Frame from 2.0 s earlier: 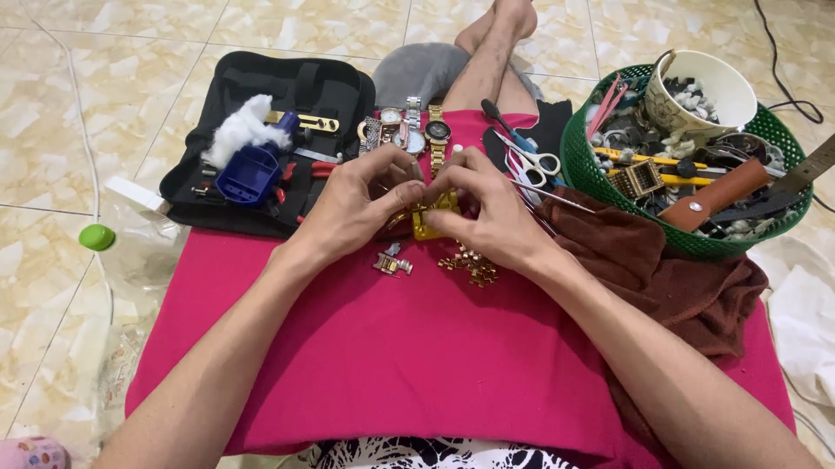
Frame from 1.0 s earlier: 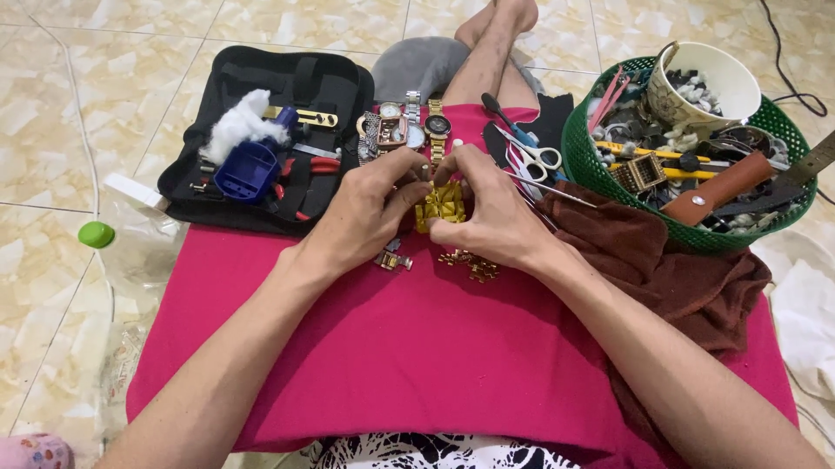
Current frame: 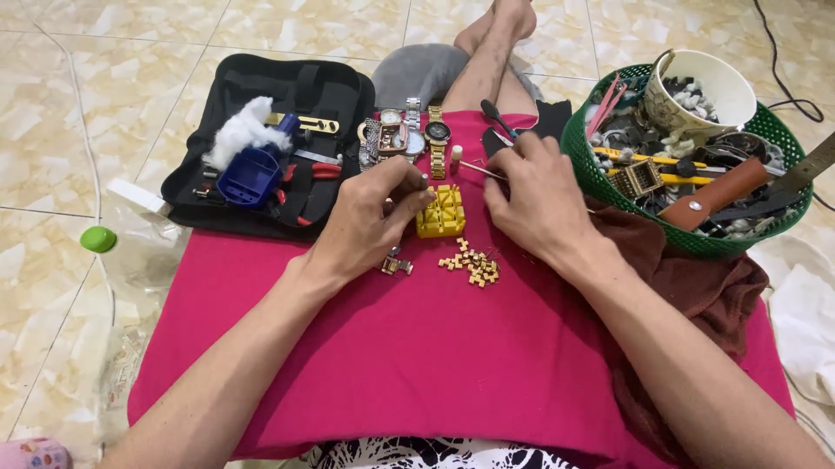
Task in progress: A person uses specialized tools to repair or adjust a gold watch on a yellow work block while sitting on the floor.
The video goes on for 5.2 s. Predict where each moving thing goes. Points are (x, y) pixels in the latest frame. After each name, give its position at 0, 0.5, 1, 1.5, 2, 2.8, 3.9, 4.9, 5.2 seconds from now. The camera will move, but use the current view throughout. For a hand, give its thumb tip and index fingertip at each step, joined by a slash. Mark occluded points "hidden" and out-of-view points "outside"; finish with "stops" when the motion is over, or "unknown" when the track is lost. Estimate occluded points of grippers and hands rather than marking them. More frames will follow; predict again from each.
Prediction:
small watchmaker's hammer: (488, 172) (469, 154) (474, 153) (469, 162) (474, 166) (513, 196) stops
thin metal pin punch: (425, 181) (424, 183) (425, 185) (426, 188) (425, 188) (392, 159) (394, 161) (377, 146) (389, 151)
gold watch with partial band: hidden hidden hidden hidden hidden (406, 209) (407, 209) (386, 197) (391, 208)
left hand: (429, 193)/(424, 187) (427, 196)/(423, 193) (429, 199)/(424, 195) (431, 199)/(426, 194) (429, 205)/(425, 193) (419, 172)/(404, 159) (423, 174)/(417, 165) (393, 146)/(396, 175) (407, 152)/(404, 180)
right hand: (490, 180)/(493, 171) (484, 159)/(467, 151) (490, 154)/(472, 150) (487, 167)/(471, 168) (488, 173)/(485, 167) (428, 195)/(426, 192) (432, 197)/(432, 188) (432, 207)/(443, 214) (440, 219)/(462, 229)

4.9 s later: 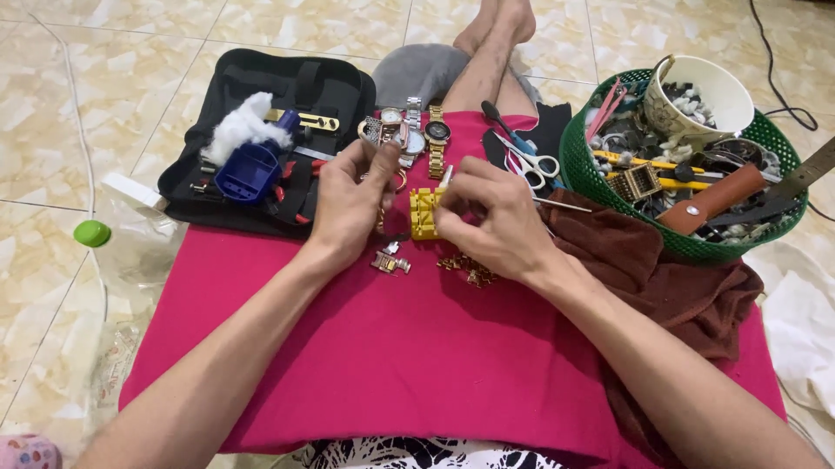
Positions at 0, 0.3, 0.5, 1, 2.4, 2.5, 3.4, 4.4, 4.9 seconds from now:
thin metal pin punch: (380, 143) (391, 149) (390, 152) (385, 147) (392, 152) (392, 152) (378, 147) (384, 151) (372, 180)
gold watch with partial band: (388, 195) (392, 206) (391, 211) (400, 195) (400, 206) (403, 196) (402, 186) (397, 195) (398, 199)
left hand: (395, 144)/(398, 173) (409, 150)/(405, 178) (408, 153)/(405, 169) (402, 145)/(406, 166) (404, 155)/(412, 165) (403, 153)/(411, 164) (393, 147)/(402, 164) (400, 157)/(389, 177) (397, 162)/(388, 171)
right hand: (433, 206)/(445, 213) (441, 218)/(463, 228) (399, 222)/(405, 207) (418, 200)/(417, 192) (411, 212)/(408, 201) (415, 202)/(409, 190) (422, 191)/(419, 174) (403, 235)/(415, 190) (417, 204)/(415, 195)

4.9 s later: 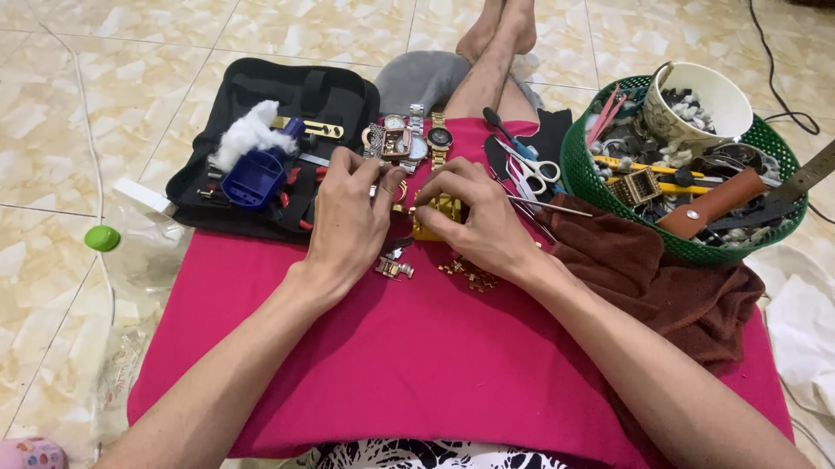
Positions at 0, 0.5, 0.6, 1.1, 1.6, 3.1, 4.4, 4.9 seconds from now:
small watchmaker's hammer: (519, 199) (519, 199) (519, 199) (519, 199) (519, 199) (469, 175) (449, 160) (436, 173)
thin metal pin punch: (374, 186) (372, 184) (375, 186) (391, 180) (397, 182) (402, 186) stops
left hand: (399, 169)/(390, 178) (398, 166)/(408, 183) (402, 167)/(412, 185) (413, 179)/(410, 183) (412, 183)/(412, 186) (415, 194)/(416, 195) (418, 197)/(417, 200) (416, 200)/(412, 200)
right hand: (419, 209)/(417, 201) (424, 210)/(418, 201) (424, 210)/(418, 201) (423, 212)/(417, 200) (423, 211)/(417, 200) (475, 180)/(470, 177) (471, 163)/(460, 163) (457, 171)/(452, 174)

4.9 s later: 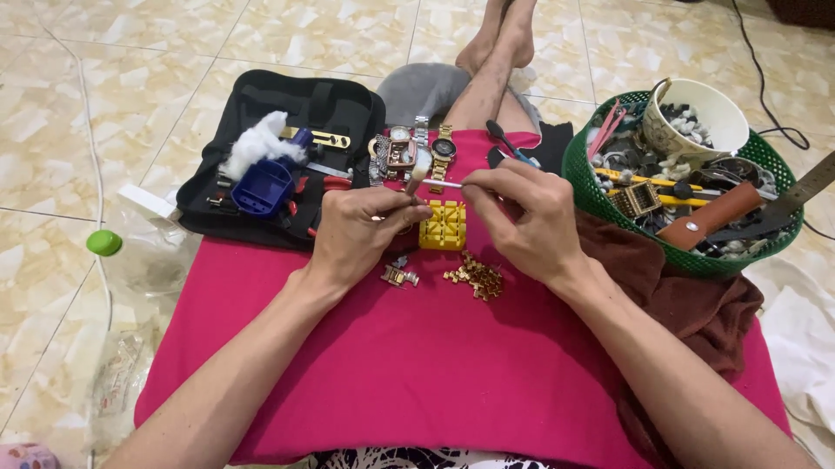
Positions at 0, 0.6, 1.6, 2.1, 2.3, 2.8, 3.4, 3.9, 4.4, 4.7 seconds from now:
small watchmaker's hammer: (451, 185) (462, 175) (445, 188) (458, 177) (465, 168) (461, 177) (458, 179) (453, 196) (455, 198) (455, 182)
left hand: (424, 210)/(420, 210) (420, 205)/(423, 210) (422, 205)/(423, 212) (424, 207)/(425, 208) (429, 206)/(430, 204) (428, 202)/(429, 201) (435, 199)/(434, 195) (433, 200)/(431, 196) (429, 200)/(429, 196) (429, 204)/(429, 204)
right hand: (466, 182)/(461, 185) (476, 174)/(471, 178) (463, 184)/(455, 188) (473, 175)/(467, 179) (484, 173)/(475, 175) (477, 181)/(467, 181) (472, 183)/(465, 181) (446, 252)/(445, 176) (452, 252)/(444, 189) (483, 224)/(457, 184)

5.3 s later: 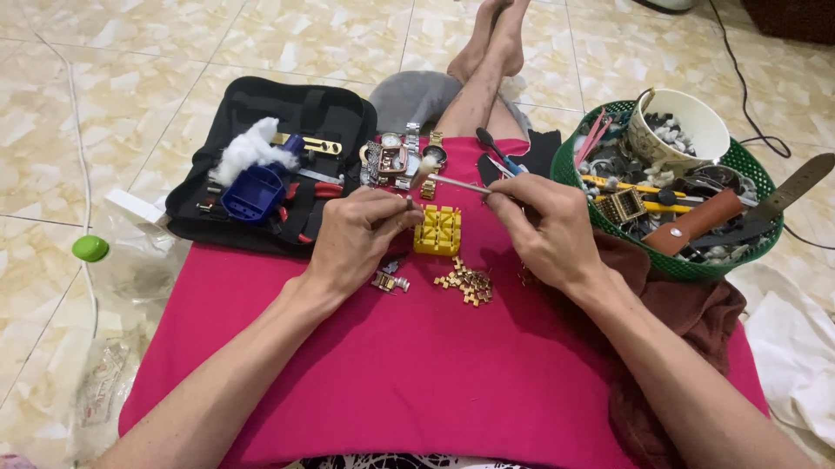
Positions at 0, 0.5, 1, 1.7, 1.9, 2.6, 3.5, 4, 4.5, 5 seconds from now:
small watchmaker's hammer: (465, 186) (459, 188) (470, 170) (481, 160) (483, 162) (466, 171) (467, 171) (529, 226) stops
thin metal pin punch: (410, 203) (408, 203) (405, 202) (406, 203) (405, 202) (409, 200) (404, 206) (381, 174) (394, 182) (394, 183)
left hand: (416, 212)/(417, 211) (415, 208)/(419, 211) (415, 210)/(418, 210) (417, 211)/(419, 212) (415, 209)/(421, 212) (413, 211)/(417, 214) (412, 219)/(415, 216) (407, 182)/(413, 189) (419, 192)/(425, 188) (418, 195)/(422, 192)
right hand: (493, 192)/(479, 188) (488, 194)/(480, 192) (502, 188)/(489, 188) (511, 187)/(496, 188) (514, 189)/(496, 189) (495, 197)/(482, 195) (504, 191)/(492, 187) (438, 218)/(434, 209) (437, 215)/(432, 218) (468, 265)/(478, 263)

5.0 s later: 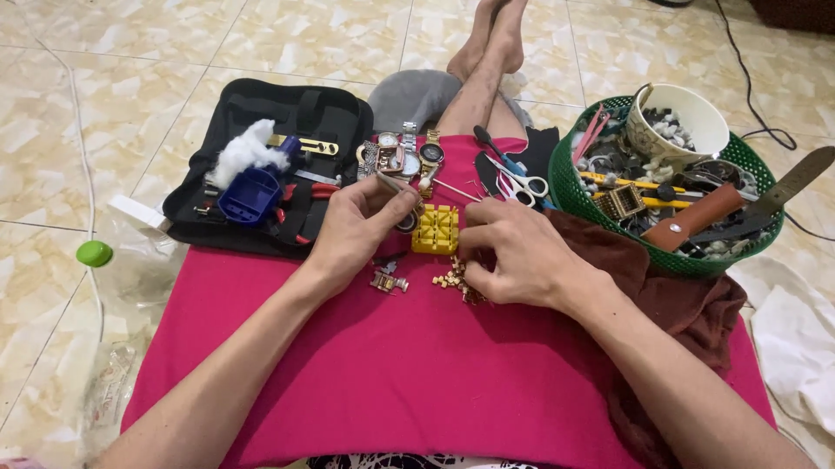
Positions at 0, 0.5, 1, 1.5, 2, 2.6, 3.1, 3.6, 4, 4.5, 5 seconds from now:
thin metal pin punch: (391, 182) (408, 177) (409, 178) (407, 177) (404, 174) (408, 172) (418, 183) (416, 175) (423, 189) (397, 166) (397, 166)
gold watch with partial band: (407, 219) (419, 220) (422, 217) (419, 220) (415, 221) (421, 217) (419, 232) (447, 228) (467, 263) (472, 262) (479, 270)
left hand: (415, 194)/(419, 191) (432, 188)/(425, 201) (432, 185)/(421, 207) (421, 184)/(418, 204) (420, 183)/(417, 204) (423, 185)/(419, 196) (439, 203)/(425, 203) (431, 193)/(429, 199) (436, 213)/(425, 211) (420, 200)/(405, 203) (424, 201)/(407, 204)
right hand: (467, 264)/(476, 262) (438, 218)/(436, 205) (436, 212)/(432, 203) (429, 216)/(428, 211) (431, 217)/(431, 217) (437, 206)/(435, 208) (461, 263)/(465, 265) (448, 229)/(447, 214) (469, 258)/(464, 250) (459, 267)/(457, 263) (472, 282)/(471, 282)

